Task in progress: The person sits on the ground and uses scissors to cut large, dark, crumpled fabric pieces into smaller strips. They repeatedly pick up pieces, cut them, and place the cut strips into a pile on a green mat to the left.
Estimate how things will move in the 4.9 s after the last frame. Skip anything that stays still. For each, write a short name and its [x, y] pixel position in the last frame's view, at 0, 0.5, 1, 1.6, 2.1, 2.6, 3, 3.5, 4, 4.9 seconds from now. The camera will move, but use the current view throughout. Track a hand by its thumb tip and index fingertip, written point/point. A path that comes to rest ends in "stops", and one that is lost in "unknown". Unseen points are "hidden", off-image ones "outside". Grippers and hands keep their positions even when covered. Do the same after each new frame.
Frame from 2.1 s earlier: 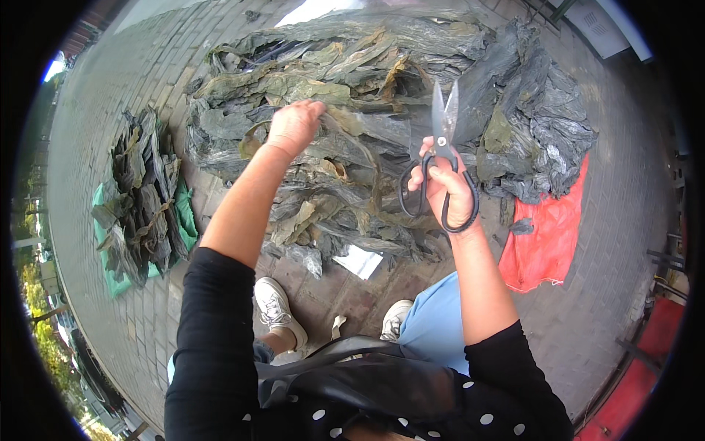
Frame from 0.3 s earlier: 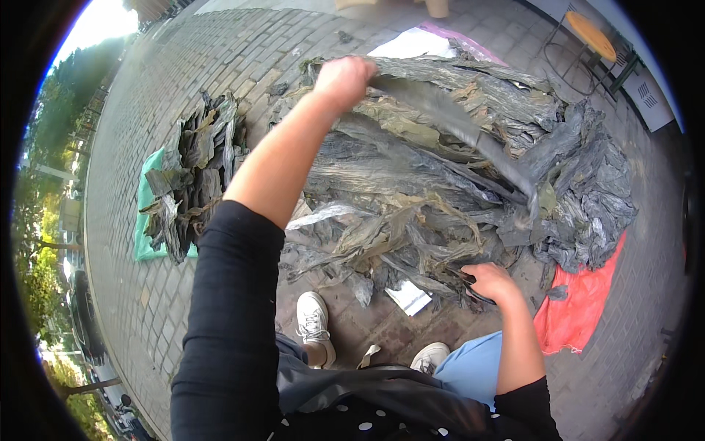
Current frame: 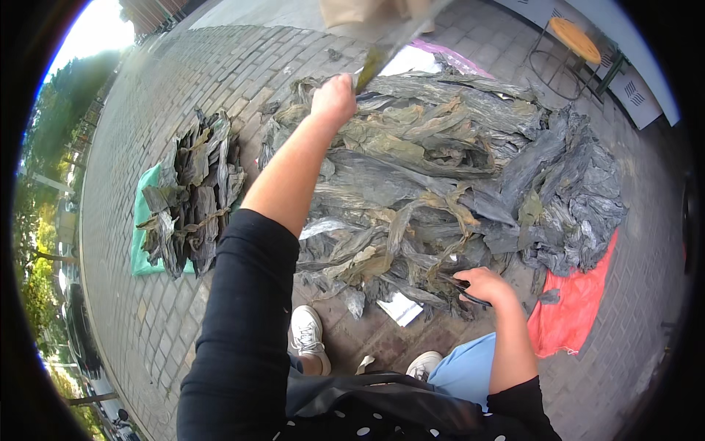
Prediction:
black-handled scissors: [463, 289] [500, 273] [474, 273] [520, 242] [515, 242] [517, 238] [442, 196] [610, 41] [473, 248] [414, 207]
long gray-green strip: [394, 42] [388, 167] hidden hidden hidden hidden hidden hidden hidden hidden
large bundle of dark crumpled sheets: [402, 160] [402, 160] [362, 151] [367, 39] [414, 56] [425, 62] [516, 35] outside [447, 155] [445, 160]
left hand: [351, 91]/[348, 88] [297, 142]/[284, 143] [270, 147]/[278, 143] outside [283, 8]/[278, 5] outside unknown
right hand: [462, 298]/[457, 282] [500, 298]/[498, 280] [466, 286]/[471, 266] [502, 252]/[517, 230] [501, 258]/[519, 237] [501, 253]/[521, 233] [452, 207]/[457, 179] [601, 61]/[598, 42] [466, 254]/[465, 225] [426, 204]/[432, 189]

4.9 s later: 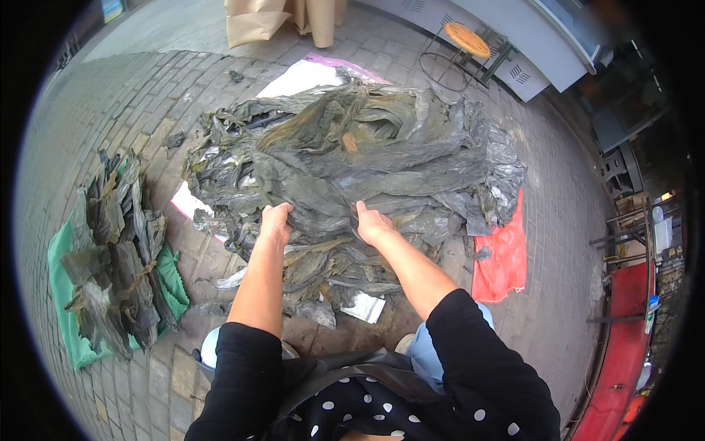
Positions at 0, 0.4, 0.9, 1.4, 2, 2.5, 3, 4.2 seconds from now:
black-handled scissors: [355, 212] [370, 201] [482, 219] [474, 217] [313, 240] [310, 235] [280, 250] [363, 139]
large bundle of dark crumpled sheets: [358, 165] [356, 169] [342, 163] stops
long tapered dark strip: hidden hidden [454, 196] [443, 125] [136, 220] [135, 254] [103, 241] [151, 210]
left hand: [290, 205]/[283, 199] [281, 203]/[273, 197] [374, 203]/[386, 174] [336, 91]/[331, 86] [100, 212]/[100, 206] [93, 260]/[97, 254] [32, 267]/[36, 253] [235, 163]/[248, 154]
right hand: [367, 206]/[366, 191] [374, 223]/[377, 200] [479, 219]/[467, 213] [468, 215]/[462, 211] [318, 236]/[306, 250] [300, 235]/[304, 245] [270, 246]/[273, 260] [373, 109]/[375, 106]

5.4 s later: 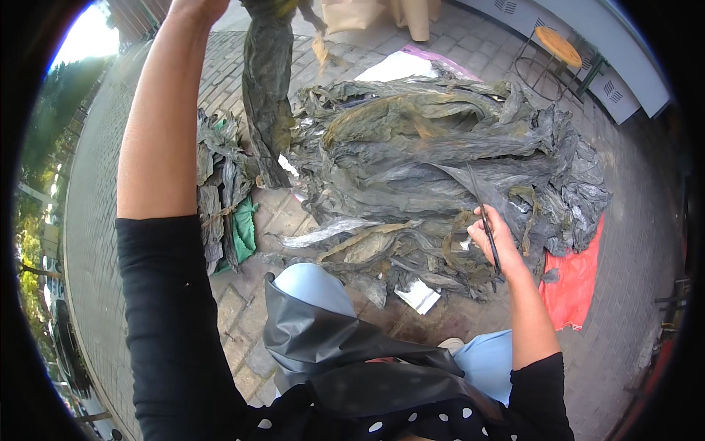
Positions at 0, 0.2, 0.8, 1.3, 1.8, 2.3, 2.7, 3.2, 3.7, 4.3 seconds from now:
black-handled scissors: [484, 218] [477, 211] [419, 307] [419, 307] [419, 307] [419, 307] [419, 307] hidden hidden hidden
long tapered dark strip: [231, 143] [231, 143] [231, 143] [231, 143] [231, 143] [231, 143] [231, 143] [231, 143] [169, 172] [195, 180]
wide olive-gray strip: [268, 83] [287, 67] [362, 219] [372, 214] [300, 123] [308, 136] [147, 122] [189, 169] [177, 178] [188, 173]
left hand: outside [295, 6]/[301, 6] [419, 230]/[414, 222] [368, 190]/[392, 205] [333, 172]/[314, 145] [255, 172]/[264, 144] [150, 173]/[151, 147] [181, 224]/[177, 205] [171, 209]/[175, 210] [198, 221]/[183, 206]
right hand: [468, 228]/[476, 212] [464, 228]/[471, 214] [439, 200]/[446, 196] [407, 214]/[429, 186] [365, 239]/[368, 210] [384, 247]/[386, 241] [372, 258]/[376, 254] [248, 193]/[255, 162] [195, 205]/[203, 185] [201, 249]/[201, 236]

